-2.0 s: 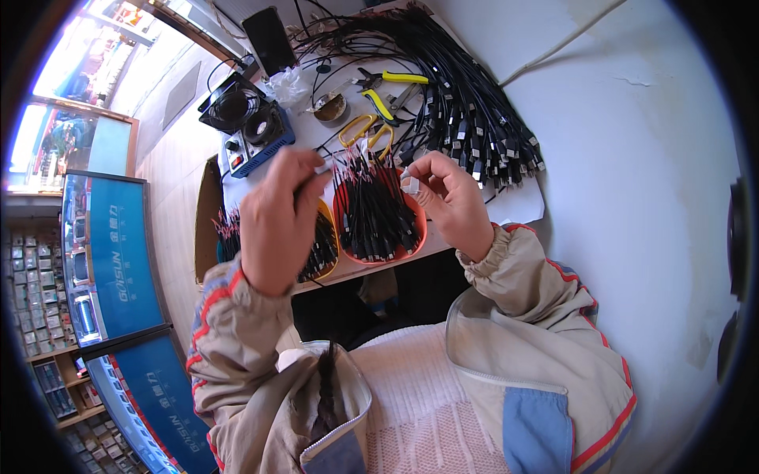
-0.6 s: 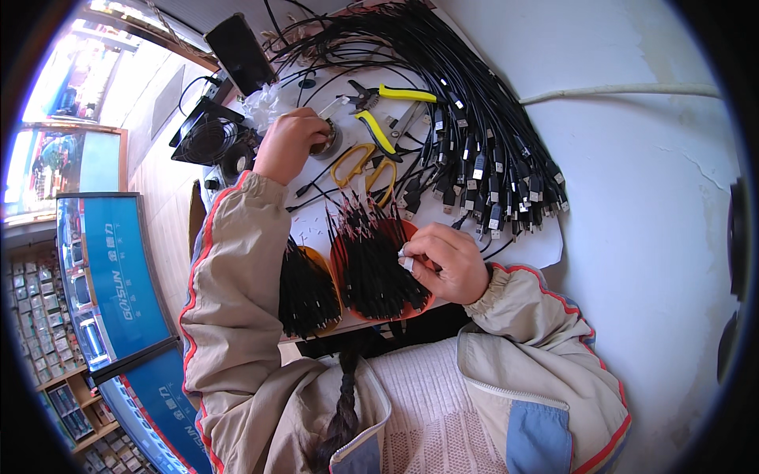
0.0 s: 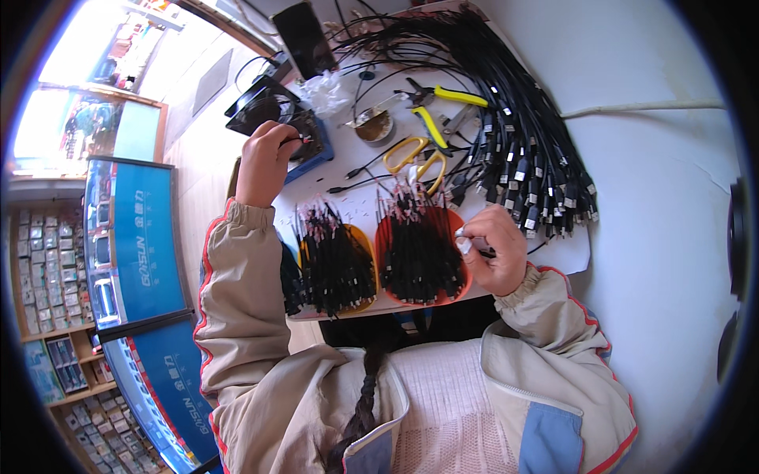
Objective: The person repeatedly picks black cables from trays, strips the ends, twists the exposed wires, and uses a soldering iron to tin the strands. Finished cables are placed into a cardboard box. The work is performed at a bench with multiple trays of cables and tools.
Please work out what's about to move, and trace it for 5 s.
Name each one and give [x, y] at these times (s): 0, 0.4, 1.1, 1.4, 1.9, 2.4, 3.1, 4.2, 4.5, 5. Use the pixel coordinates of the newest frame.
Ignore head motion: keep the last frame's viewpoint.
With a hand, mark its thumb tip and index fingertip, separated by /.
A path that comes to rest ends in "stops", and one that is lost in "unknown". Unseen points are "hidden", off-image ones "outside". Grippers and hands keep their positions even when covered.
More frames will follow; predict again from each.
black multi-head cable bundle: [299, 140] [283, 144] [287, 134] [282, 138] [187, 319] [132, 334] [174, 255] hidden hidden hidden
black multi-head cable bundle: hidden hidden hidden hidden hidden hidden hidden [272, 334] [296, 360] [317, 361]
left hand: [295, 141]/[296, 134] [280, 144]/[281, 140] [284, 142]/[288, 139] [280, 141]/[281, 134] [176, 321]/[170, 314] [101, 337]/[100, 329] [148, 239]/[148, 235] [246, 328]/[249, 310] [286, 350]/[291, 342] [316, 360]/[323, 351]
right hand: [467, 241]/[467, 234] [466, 242]/[467, 235] [465, 244]/[466, 234] [472, 246]/[475, 238] [434, 317]/[440, 313] [373, 354]/[375, 350] [357, 337]/[356, 333] [281, 339]/[282, 329] [318, 355]/[319, 340] [321, 362]/[319, 345]

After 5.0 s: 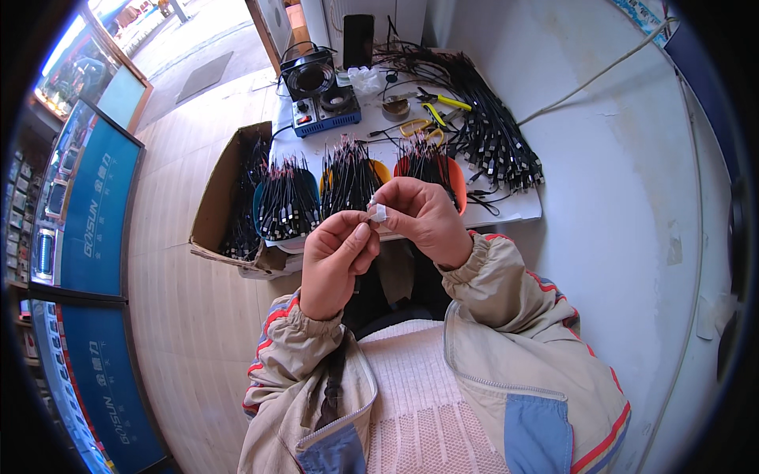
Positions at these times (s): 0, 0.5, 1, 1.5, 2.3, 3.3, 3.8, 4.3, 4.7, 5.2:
black multi-head cable bundle: [365, 225] [357, 234] [333, 227] [339, 230] [387, 219] [399, 221] [407, 231] [395, 219] [418, 215] [429, 215]
left hand: [362, 227]/[370, 219] [355, 236]/[356, 230] [327, 229]/[330, 225] [328, 206]/[334, 201] [385, 211]/[389, 207] [394, 223]/[399, 220] [402, 234]/[411, 238] [394, 215]/[404, 216] [412, 199]/[422, 188] [426, 215]/[435, 215]
right hand: [379, 213]/[373, 205] [367, 219]/[359, 216] [359, 177]/[370, 178] [367, 178]/[371, 173] [397, 203]/[396, 196] [413, 207]/[402, 204] [432, 193]/[431, 193] [450, 168]/[453, 166] [425, 223]/[422, 217] [445, 207]/[438, 201]

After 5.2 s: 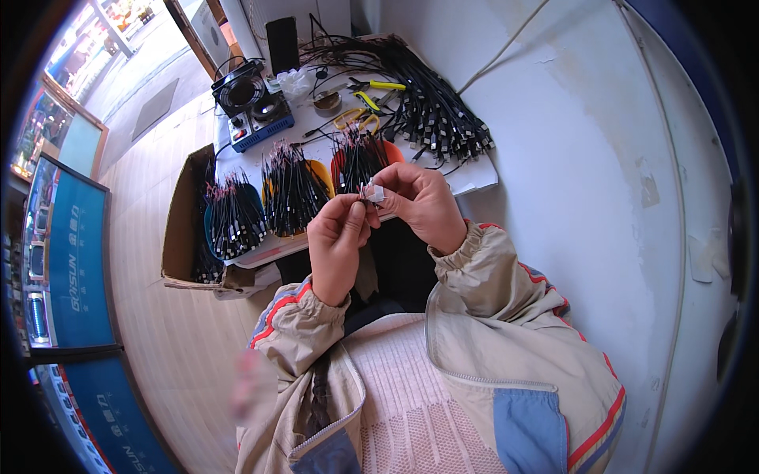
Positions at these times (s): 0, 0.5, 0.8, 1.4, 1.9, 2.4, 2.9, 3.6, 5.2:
black multi-head cable bundle: [363, 204] [372, 204] [368, 207] [365, 228] [365, 216] [362, 216] [352, 215] [371, 212] [333, 291]
left hand: [360, 204]/[370, 203] [364, 203]/[376, 202] [359, 209]/[371, 210] [358, 232]/[374, 229] [358, 216]/[369, 221] [353, 217]/[364, 221] [349, 210]/[362, 211] [368, 212]/[380, 217] [322, 309]/[335, 304]
right hand: [376, 192]/[370, 188] [374, 192]/[372, 191] [376, 198]/[372, 197] [372, 215]/[363, 217] [441, 88]/[442, 90] [439, 76]/[438, 79] [438, 67]/[443, 65] [391, 78]/[392, 86] [360, 252]/[346, 249]

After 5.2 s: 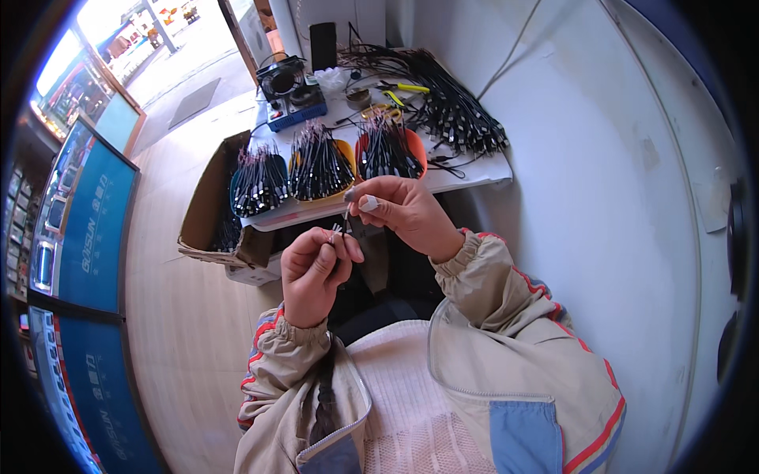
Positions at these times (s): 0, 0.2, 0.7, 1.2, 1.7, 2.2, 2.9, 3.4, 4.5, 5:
black multi-head cable bundle: [339, 233] [354, 229] [371, 223] [385, 243] [392, 248] [386, 239] [378, 262] [382, 252] [382, 258] [378, 277]
left hand: [325, 244]/[339, 242] [339, 236]/[353, 236] [365, 229]/[374, 227] [378, 248]/[390, 245] [386, 253]/[396, 248] [380, 245]/[391, 247] [373, 265]/[381, 269] [378, 263]/[379, 254] [379, 268]/[381, 262] [372, 278]/[380, 280]
right hand: [371, 201]/[358, 202] [372, 213]/[366, 208] [382, 223]/[387, 220] [398, 231]/[392, 228] [394, 234]/[381, 228] [388, 225]/[398, 237] [397, 265]/[387, 250] [391, 249]/[390, 256] [393, 261]/[392, 250] [392, 274]/[386, 266]

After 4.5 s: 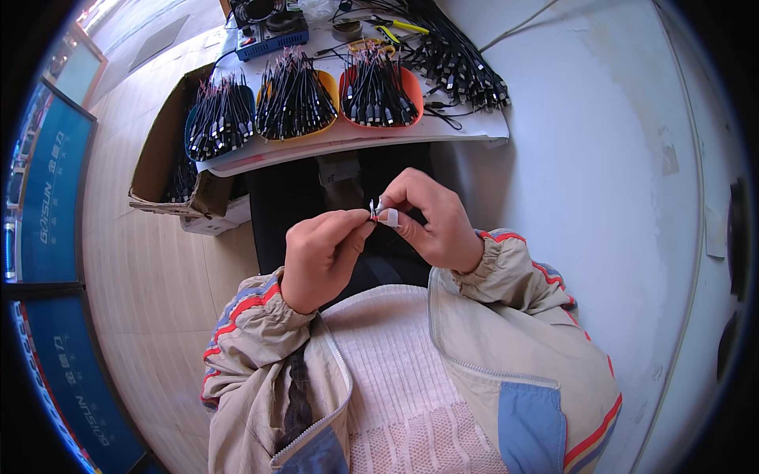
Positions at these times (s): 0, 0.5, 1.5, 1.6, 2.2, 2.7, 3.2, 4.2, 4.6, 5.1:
black multi-head cable bundle: [372, 216] [368, 239] [367, 237] [362, 233] [365, 239] [365, 240] [379, 247] [381, 150] outside [342, 34]
left hand: [368, 227]/[370, 221] [360, 241]/[368, 242] [361, 238]/[364, 230] [357, 235]/[360, 228] [355, 239]/[364, 234] [355, 239]/[364, 236] [370, 244]/[380, 238] [364, 148]/[372, 142] [351, 2]/outside [332, 35]/[337, 36]
right hand: [385, 220]/[385, 206] [384, 237]/[380, 228] [383, 226]/[374, 232] [384, 233]/[377, 226] [383, 240]/[387, 226] [390, 237]/[385, 225] [392, 243]/[391, 234] [401, 162]/[406, 139] [390, 145]/[385, 140] [404, 147]/[399, 137]

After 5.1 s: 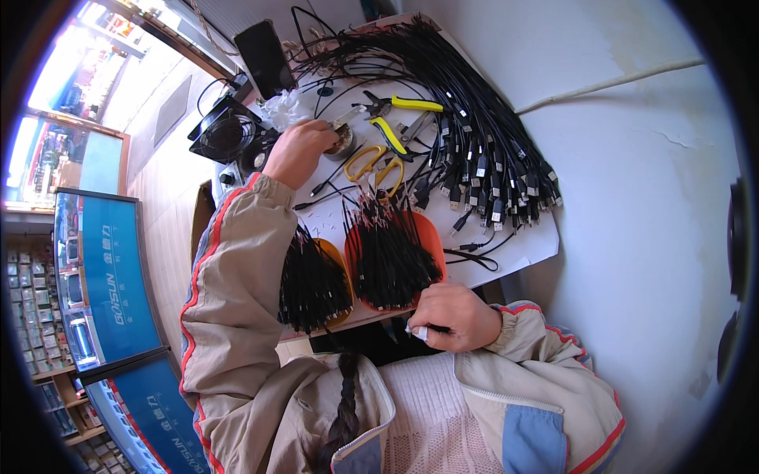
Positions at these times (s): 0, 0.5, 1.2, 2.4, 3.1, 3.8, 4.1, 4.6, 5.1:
black multi-head cable bundle: [333, 140] [339, 138] [242, 169] [249, 148] [203, 270] [131, 327] [155, 293] hidden hidden
left hand: [322, 148]/[329, 143] [328, 146]/[336, 141] [240, 164]/[239, 159] [251, 157]/[255, 155] [196, 278]/[191, 271] [105, 315]/[102, 308] [132, 269]/[132, 265] [181, 245]/[170, 233] [243, 285]/[239, 289]
right hand: [425, 332]/[418, 326] [422, 331]/[416, 325] [403, 347]/[398, 341] [404, 344]/[398, 337] [386, 373]/[381, 367] [353, 380]/[349, 375] [352, 369]/[348, 364] [429, 357]/[445, 363] [509, 284]/[509, 292]

